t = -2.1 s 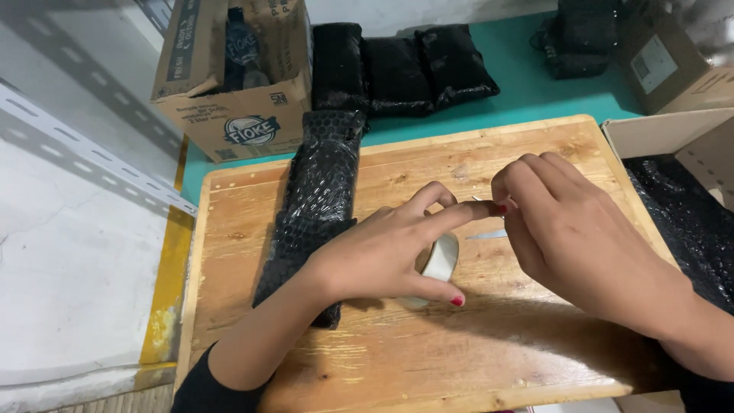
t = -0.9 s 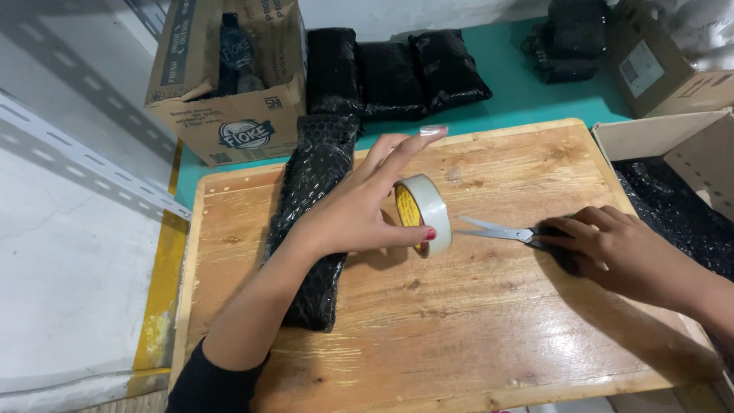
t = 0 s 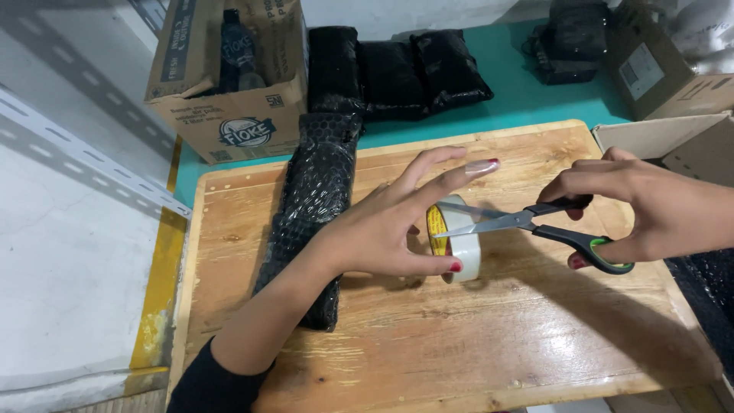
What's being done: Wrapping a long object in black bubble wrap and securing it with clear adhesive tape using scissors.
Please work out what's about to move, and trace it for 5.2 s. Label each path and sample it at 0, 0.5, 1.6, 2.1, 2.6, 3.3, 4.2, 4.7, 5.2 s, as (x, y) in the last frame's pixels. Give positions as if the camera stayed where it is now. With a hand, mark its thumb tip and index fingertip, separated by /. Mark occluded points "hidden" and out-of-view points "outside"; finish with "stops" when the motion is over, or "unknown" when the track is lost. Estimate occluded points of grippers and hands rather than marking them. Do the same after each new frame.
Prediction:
roll of clear adhesive tape: (454, 239) (452, 240) (431, 223) (428, 212) (424, 227) (424, 236) stops
scissors with black and green handles: (522, 219) (523, 229) (512, 231) (524, 254) stops
piece of clear tape: (476, 178) (479, 179) (465, 158) (464, 173) (464, 154) outside outside stops
left hand: (458, 266)/(487, 165) (454, 268)/(489, 170) (434, 249)/(469, 151) (435, 235)/(455, 141) (443, 238)/(440, 162) outside outside outside outside
right hand: (589, 253)/(539, 206) (589, 250)/(547, 214) (548, 266)/(522, 202) (461, 144)/(462, 136) (461, 122)/(466, 134) outside outside outside outside

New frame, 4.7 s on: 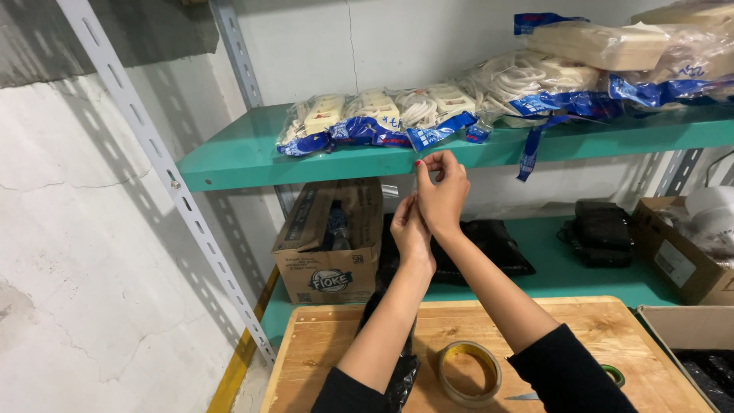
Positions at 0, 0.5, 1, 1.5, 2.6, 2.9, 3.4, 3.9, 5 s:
roll of clear adhesive tape: (469, 373) (469, 373) (469, 373) (469, 373) (469, 373) (469, 373) (469, 373) (469, 373) (503, 388)
left hand: (422, 194)/(423, 191) (427, 190)/(425, 188) (429, 193)/(423, 188) (436, 204)/(432, 198) (423, 197)/(420, 190) (425, 197)/(421, 190) (423, 198)/(420, 189) (476, 345)/(471, 310) outside/(499, 410)
right hand: (420, 165)/(424, 167) (424, 169)/(443, 165) (422, 176)/(421, 181) (422, 173)/(419, 173) (413, 158)/(412, 156) (412, 157)/(412, 155) (431, 147)/(432, 144) (491, 335)/(493, 329) (523, 372)/(518, 368)

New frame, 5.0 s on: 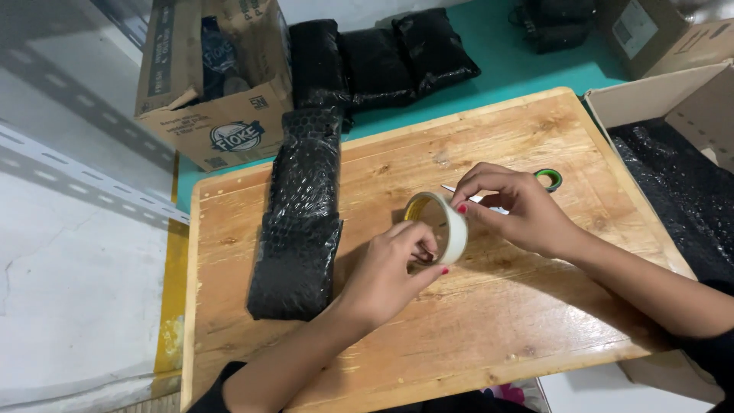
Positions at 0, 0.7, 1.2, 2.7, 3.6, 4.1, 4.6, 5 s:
roll of clear adhesive tape: (436, 228) (428, 251) (442, 254) (397, 267) (389, 264) stops
scissors with black and green handles: (495, 206) (495, 206) (495, 206) (495, 206) (506, 212) (509, 245) (472, 244) (475, 247)
left hand: (445, 270)/(431, 251) (448, 249)/(406, 205) (469, 290)/(444, 215) (420, 263)/(441, 199) (414, 265)/(426, 194) (413, 264)/(423, 192) (417, 267)/(430, 198) (417, 271)/(430, 200)
right hand: (458, 207)/(452, 204) (501, 214)/(492, 219) (508, 207)/(493, 213) (499, 204)/(503, 167) (557, 217)/(521, 194) (564, 283)/(523, 239) (521, 269)/(484, 248) (526, 268)/(486, 245)

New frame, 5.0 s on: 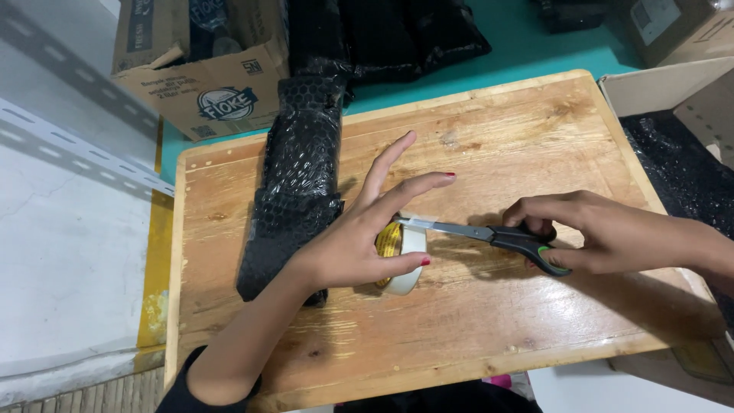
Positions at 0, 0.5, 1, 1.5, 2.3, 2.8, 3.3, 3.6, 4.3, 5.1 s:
roll of clear adhesive tape: (401, 255) (406, 266) (372, 281) (367, 278) (538, 133) (568, 124) (573, 120) stops
scissors with black and green handles: (486, 234) (484, 208) (523, 184) (513, 190) (513, 190) (527, 164) (545, 151) stops
long object in black bubble wrap: (298, 190) (298, 190) (298, 190) (298, 190) (298, 190) (298, 190) (298, 190) (298, 190) (301, 189) (381, 194)
piece of clear tape: (437, 195) (444, 176) (443, 175) (428, 155) (315, 88) (320, 103) (387, 148) (392, 141) (362, 185) (424, 206)
left hand: (429, 257)/(450, 182) (428, 291)/(446, 168) (434, 289)/(442, 169) (437, 271)/(422, 141) (345, 165)/(295, 75) (343, 156)/(305, 81) (383, 213)/(381, 115) (387, 213)/(392, 127) (335, 304)/(294, 213) (332, 310)/(317, 217)
right hand: (538, 258)/(498, 232) (532, 252)/(506, 201) (553, 224)/(538, 185) (410, 319)/(401, 282) (515, 156)/(531, 141) (511, 160)/(518, 118) (436, 125)/(419, 94) (392, 136)/(393, 137) (352, 175)/(356, 180) (417, 211)/(420, 206)

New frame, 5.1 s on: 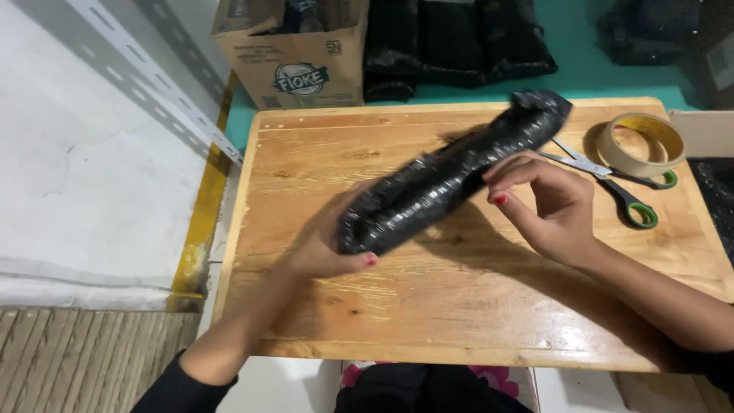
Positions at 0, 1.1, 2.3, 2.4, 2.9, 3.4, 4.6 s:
long object in black bubble wrap: (451, 174) (411, 136) (394, 127) (394, 127) (400, 129) (397, 121) (413, 146)
piece of clear tape: (491, 190) (401, 129) (358, 64) (358, 66) (357, 71) (351, 71) (378, 137)
left hand: (383, 273)/(387, 185) (362, 187)/(350, 155) (349, 177)/(361, 162) (347, 176)/(361, 163) (368, 185)/(361, 163) (359, 177)/(348, 149) (348, 163)/(363, 153)
right hand: (484, 193)/(487, 189) (401, 103)/(402, 103) (375, 155)/(364, 57) (376, 155)/(363, 60) (379, 157)/(362, 63) (375, 152)/(355, 60) (388, 126)/(378, 121)

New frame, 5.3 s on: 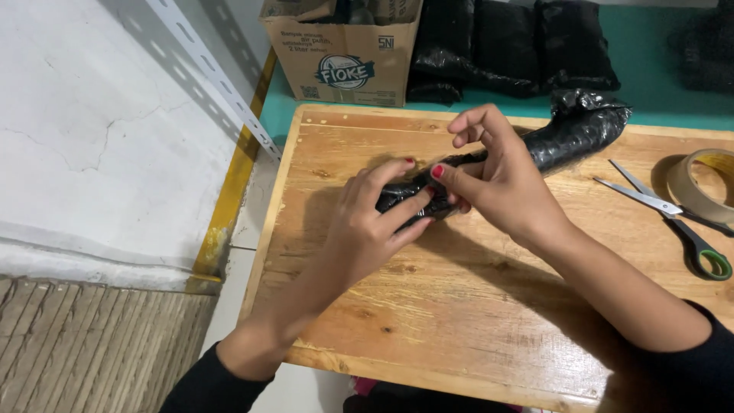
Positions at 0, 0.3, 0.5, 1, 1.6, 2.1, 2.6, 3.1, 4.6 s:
piece of clear tape: (452, 138) (471, 148) (463, 140) (455, 148) (453, 153) (468, 166) (447, 176) (427, 184) (423, 181)
left hand: (431, 210)/(429, 193) (431, 215)/(431, 197) (433, 216)/(430, 200) (434, 210)/(430, 201) (425, 213)/(423, 210) (428, 207)/(424, 194) (428, 207)/(419, 196) (424, 207)/(417, 186) (421, 197)/(414, 165)
right hand: (438, 169)/(449, 129) (447, 171)/(481, 143) (445, 167)/(476, 137) (438, 172)/(462, 143) (435, 176)/(457, 153) (445, 207)/(463, 163) (434, 176)/(437, 189) (436, 196)/(435, 196) (430, 205)/(434, 206)

